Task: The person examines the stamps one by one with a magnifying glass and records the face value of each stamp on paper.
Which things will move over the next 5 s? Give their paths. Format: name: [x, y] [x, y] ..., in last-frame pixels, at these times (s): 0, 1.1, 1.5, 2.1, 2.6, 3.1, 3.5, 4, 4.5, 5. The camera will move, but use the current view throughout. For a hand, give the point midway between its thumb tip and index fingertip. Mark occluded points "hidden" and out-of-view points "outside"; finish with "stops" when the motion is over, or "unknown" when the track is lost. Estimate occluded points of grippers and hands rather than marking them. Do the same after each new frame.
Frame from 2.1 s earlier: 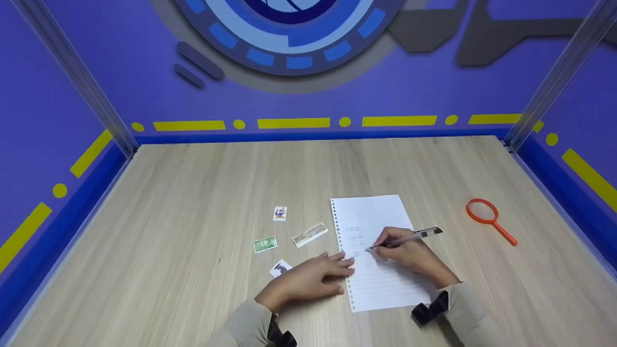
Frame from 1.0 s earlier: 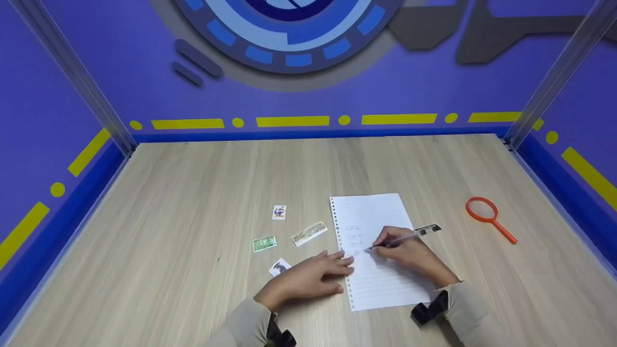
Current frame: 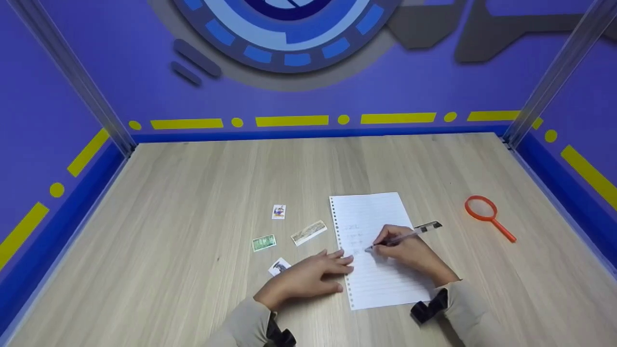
clear pen with black cap: [405, 236] [404, 237] [404, 235] [404, 234] [405, 233] [406, 231] [413, 228] [429, 223] [443, 219] [454, 212]
right hand: [378, 251] [377, 254] [376, 250] [376, 248] [377, 247] [378, 244] [385, 240] [399, 233] [413, 228] [424, 220]

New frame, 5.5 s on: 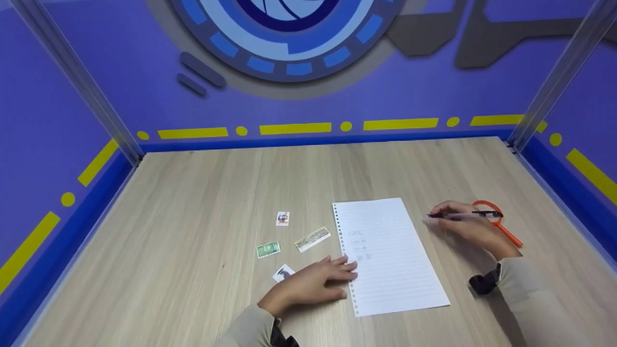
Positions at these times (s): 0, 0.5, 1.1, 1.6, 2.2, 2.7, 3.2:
clear pen with black cap: [463, 215] [462, 216] [463, 223] [460, 237] [447, 247] stops

